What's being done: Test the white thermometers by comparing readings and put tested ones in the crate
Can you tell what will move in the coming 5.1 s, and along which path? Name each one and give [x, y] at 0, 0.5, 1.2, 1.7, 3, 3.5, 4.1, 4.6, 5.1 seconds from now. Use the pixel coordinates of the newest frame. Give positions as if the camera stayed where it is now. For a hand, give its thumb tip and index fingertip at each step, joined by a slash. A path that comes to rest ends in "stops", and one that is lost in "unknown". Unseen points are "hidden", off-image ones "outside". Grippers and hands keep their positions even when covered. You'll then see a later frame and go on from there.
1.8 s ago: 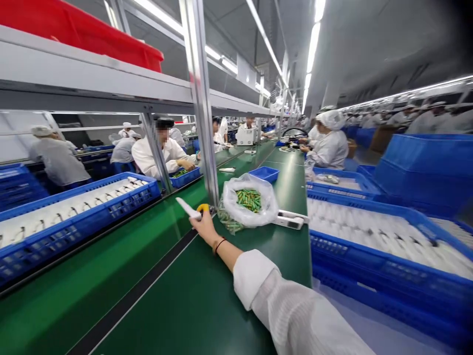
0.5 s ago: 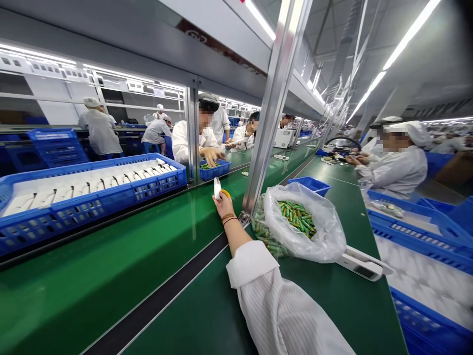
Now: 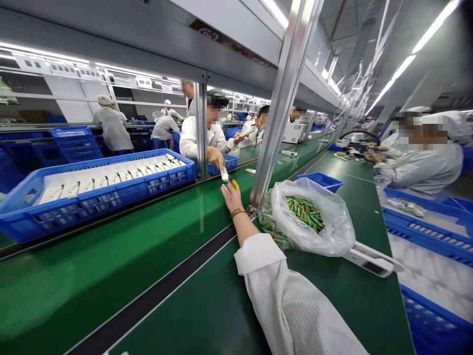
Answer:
right hand: [227, 183]/[230, 182] [195, 266]/[187, 257] outside unknown

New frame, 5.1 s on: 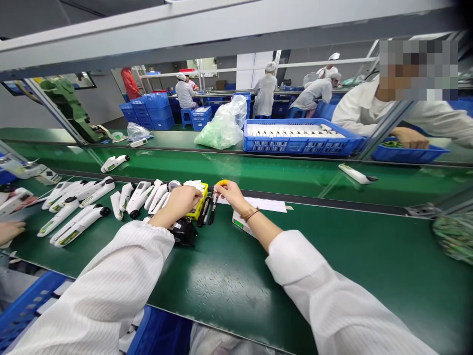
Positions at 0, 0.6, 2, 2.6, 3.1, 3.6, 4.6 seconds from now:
white infrared thermometer: [356, 175] [356, 175] [358, 176] [381, 240] [359, 242] [369, 238] [373, 237]
left hand: [198, 198]/[201, 197] [231, 215]/[235, 209] unknown
right hand: [216, 188]/[213, 192] [236, 214]/[236, 214] [361, 158]/[351, 167] [339, 224]/[328, 228] [320, 231]/[305, 233] [289, 263]/[284, 268] [290, 261]/[281, 258]

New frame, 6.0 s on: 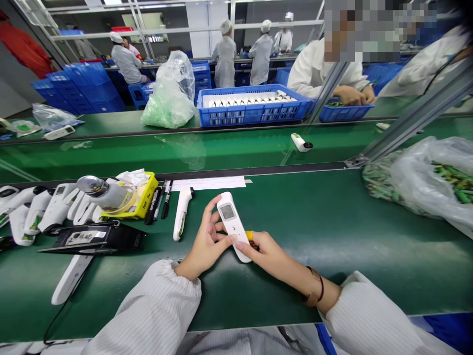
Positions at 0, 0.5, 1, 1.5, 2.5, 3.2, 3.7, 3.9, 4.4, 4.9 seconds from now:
white infrared thermometer: [234, 227] [234, 227] [253, 154] [102, 144] stops
white infrared thermometer: [301, 143] [301, 143] [301, 143] [267, 132] hidden [252, 223] hidden [239, 224] [238, 228] [224, 225]
left hand: [238, 234]/[220, 197] [238, 234]/[219, 197] [235, 228]/[229, 202] [232, 229]/[235, 211] [235, 234]/[244, 224] [234, 227]/[223, 196] [236, 233]/[223, 196] [236, 233]/[223, 197] [236, 231]/[222, 197] [233, 231]/[212, 191]
right hand: [234, 243]/[236, 250] [234, 246]/[234, 250] [255, 166]/[258, 170] [271, 146]/[277, 146] [256, 203]/[253, 210] [235, 235]/[236, 228] [238, 237]/[228, 241] [237, 237]/[230, 244] [235, 240]/[233, 244] [234, 240]/[235, 249]

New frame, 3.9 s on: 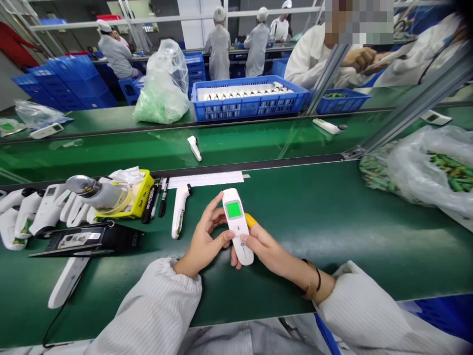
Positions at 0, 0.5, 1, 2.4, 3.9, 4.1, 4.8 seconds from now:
white infrared thermometer: hidden [237, 229] [222, 225] [236, 224] [214, 129] stops
white infrared thermometer: [328, 126] [328, 126] [328, 126] [328, 126] [270, 130] [272, 140] [258, 215]
left hand: [235, 229]/[221, 193] [235, 228]/[220, 193] [232, 227]/[209, 188] [233, 227]/[213, 190] [229, 224]/[239, 216] [229, 224]/[239, 216] [232, 225]/[242, 219]
right hand: [237, 233]/[229, 240] [234, 236]/[232, 240] [233, 237]/[235, 244] [231, 239]/[233, 246] [276, 112]/[276, 121] [269, 118]/[274, 126] [257, 207]/[251, 210]

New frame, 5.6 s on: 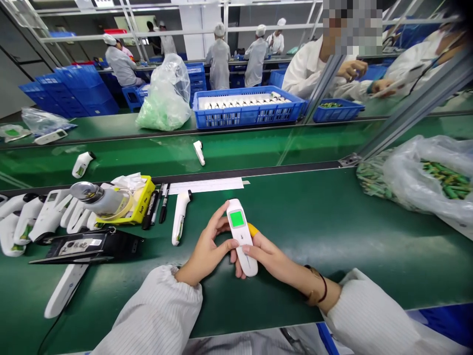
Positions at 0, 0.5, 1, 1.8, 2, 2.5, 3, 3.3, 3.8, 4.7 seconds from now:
white infrared thermometer: [242, 237] [247, 236] [248, 237] [239, 232] [240, 233] [241, 231] [219, 236] [222, 236] [215, 240] [197, 157]
left hand: [239, 239]/[227, 203] [240, 239]/[228, 202] [242, 242]/[229, 206] [237, 235]/[220, 199] [240, 241]/[220, 199] [241, 240]/[221, 201] [237, 238]/[218, 200] [237, 239]/[219, 201] [236, 239]/[218, 199] [171, 206]/[167, 207]
right hand: [239, 246]/[235, 249] [241, 244]/[234, 249] [238, 248]/[238, 255] [237, 249]/[244, 258] [237, 250]/[246, 259] [237, 251]/[243, 257] [233, 248]/[234, 254] [233, 247]/[238, 255] [232, 248]/[238, 255] [218, 196]/[217, 199]

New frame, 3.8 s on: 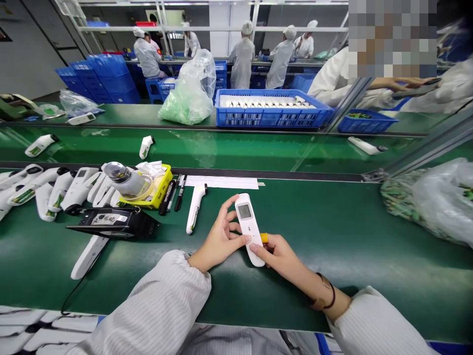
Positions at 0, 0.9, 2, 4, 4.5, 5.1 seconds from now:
white infrared thermometer: [195, 207] [195, 207] [232, 201] [247, 204] stops
white infrared thermometer: [250, 230] [156, 162] stops
white infrared thermometer: [366, 146] [366, 146] [366, 146] [269, 191] [273, 187] [273, 187]
thin black pen: [173, 193] [171, 194] [181, 184] [207, 186] [251, 221] [310, 210]
left hand: [253, 236]/[237, 196] [189, 196]/[184, 196] [188, 194]/[181, 196] [206, 198]/[209, 196] [242, 234]/[236, 235] [238, 219]/[228, 218]
right hand: [247, 244]/[250, 252] [235, 193]/[233, 196] [240, 211]/[234, 201] [278, 204]/[281, 192] [233, 227]/[239, 227] [304, 192]/[296, 192]

